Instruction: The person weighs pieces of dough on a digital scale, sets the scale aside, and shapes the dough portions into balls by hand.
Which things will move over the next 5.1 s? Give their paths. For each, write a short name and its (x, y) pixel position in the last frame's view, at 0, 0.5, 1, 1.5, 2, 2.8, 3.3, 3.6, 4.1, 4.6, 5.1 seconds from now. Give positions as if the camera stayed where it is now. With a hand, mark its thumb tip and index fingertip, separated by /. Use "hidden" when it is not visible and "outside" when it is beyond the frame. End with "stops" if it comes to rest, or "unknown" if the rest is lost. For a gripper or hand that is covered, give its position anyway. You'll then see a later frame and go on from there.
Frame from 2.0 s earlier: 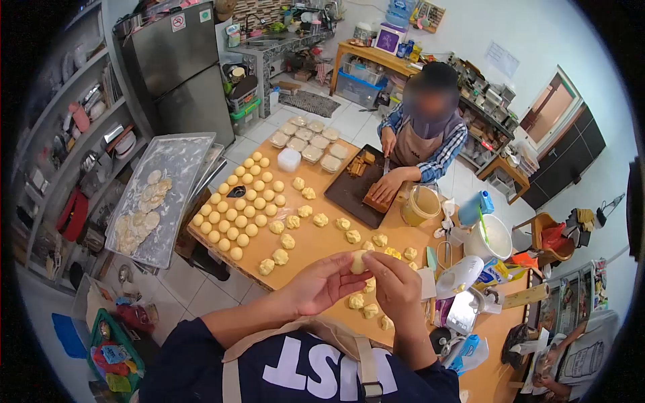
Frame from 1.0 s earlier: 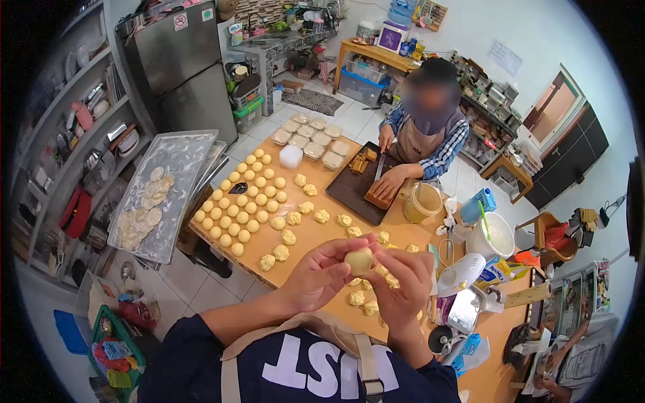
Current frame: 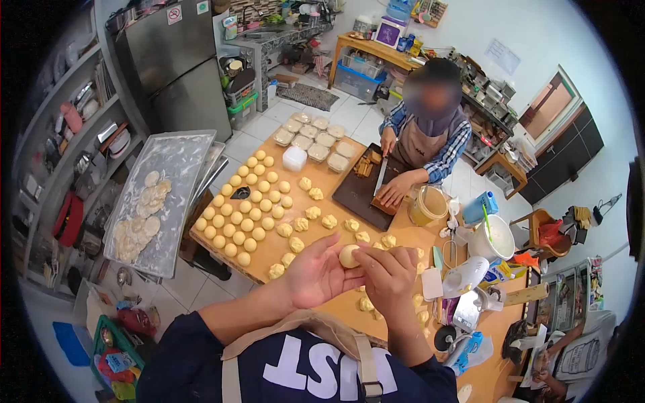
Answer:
smooth yellow dough ball: (350, 256) (302, 219) (280, 209) (287, 229) (277, 170) stops
yellow dough portion: (305, 183) (305, 183) (305, 183) (305, 183) (305, 183) (305, 183) (306, 185) (311, 150) (326, 276) (337, 268) (338, 257)
left hand: (340, 237)/(368, 239) (294, 207)/(320, 205) (268, 205)/(291, 195) (282, 215)/(295, 219) (279, 175)/(279, 162) (282, 174)/(280, 161) (305, 185)/(309, 178) (309, 159)/(311, 152) (303, 266)/(319, 246) (220, 258)/(222, 238) (231, 262)/(233, 242)
right hand: (367, 266)/(359, 255) (316, 234)/(314, 222) (292, 226)/(291, 216) (304, 229)/(306, 225) (347, 299)/(345, 300) (358, 321)/(356, 322) (357, 326)/(356, 326) (359, 340)/(358, 340) (367, 279)/(370, 275) (324, 267)/(336, 255) (324, 260)/(333, 255)

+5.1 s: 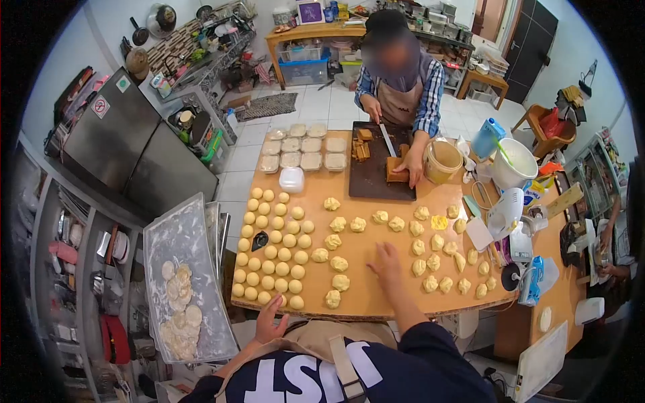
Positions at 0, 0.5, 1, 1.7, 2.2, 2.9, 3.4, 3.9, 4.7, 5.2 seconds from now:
yellow dough portion: (386, 260) (371, 274) (374, 294) (390, 274) (391, 279) (397, 296) (399, 271) (380, 278) (385, 275) (376, 293)
left hand: (287, 316)/(280, 298) (287, 315)/(281, 298) (287, 313)/(284, 304) (287, 313)/(283, 302) (311, 309)/(308, 295) (292, 315)/(287, 302) (293, 316)/(288, 303) (297, 317)/(293, 302) (304, 300)/(281, 287) (305, 315)/(295, 304)
right hand: (373, 267)/(378, 257) (363, 273)/(369, 265) (364, 291)/(368, 278) (381, 274)/(386, 263) (435, 225)/(446, 215) (385, 300)/(381, 292) (383, 276)/(388, 271) (372, 275)/(375, 271) (375, 275)/(378, 270) (369, 285)/(371, 280)

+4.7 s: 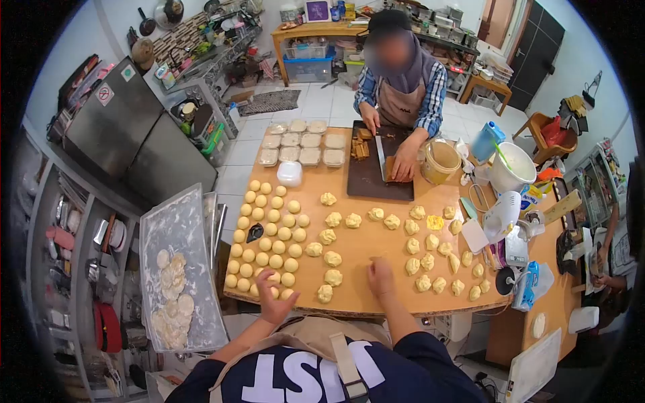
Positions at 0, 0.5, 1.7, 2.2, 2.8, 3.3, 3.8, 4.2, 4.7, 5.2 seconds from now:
yellow dough portion: (378, 272) (368, 289) (372, 286) (386, 294) (382, 280) (380, 291) (385, 286) (382, 276) (393, 274) (379, 271)
left hand: (295, 293)/(273, 277) (296, 307)/(286, 296) stops
right hand: (368, 272)/(372, 267) (362, 282)/(364, 277) (363, 284)/(368, 278) (372, 289)/(378, 284) (369, 282)/(379, 271) (367, 291)/(375, 277) (374, 294)/(383, 278) (390, 272)/(396, 264) (377, 272)/(382, 270) (370, 273)/(376, 271)

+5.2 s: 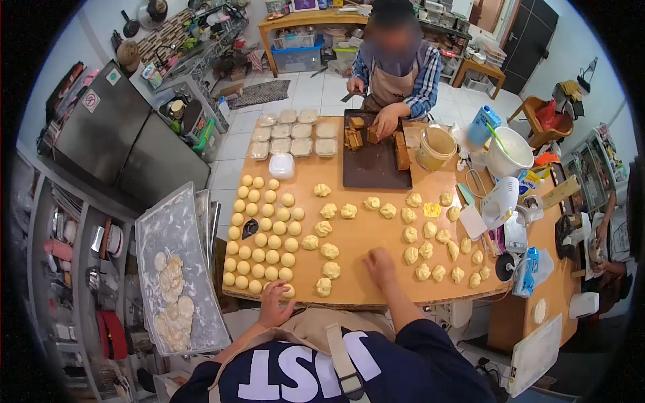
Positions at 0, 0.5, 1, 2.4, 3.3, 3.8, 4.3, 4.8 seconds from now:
yellow dough portion: (377, 262) (380, 277) (393, 277) (380, 270) (374, 281) (323, 277) (292, 292) (293, 289)
left hand: (292, 302)/(285, 288) (291, 302)/(284, 288) (291, 300)/(285, 286) (292, 303)/(285, 287) (295, 300)/(288, 283) (293, 259)/(333, 266) (251, 274)/(311, 264) (266, 261)/(319, 262)
right hand: (368, 264)/(374, 261) (369, 272)/(375, 267) (376, 271)/(384, 265) (368, 273)/(378, 260) (365, 283)/(374, 271) (327, 291)/(334, 277) (314, 295)/(306, 287) (317, 296)/(306, 286)

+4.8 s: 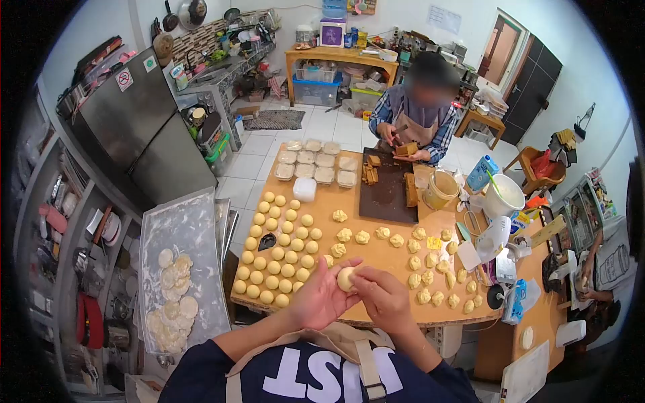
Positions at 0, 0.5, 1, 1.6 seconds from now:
left hand: (322, 256)/(364, 262) (329, 263)/(358, 256) (334, 265)/(356, 249) (336, 264)/(362, 255)

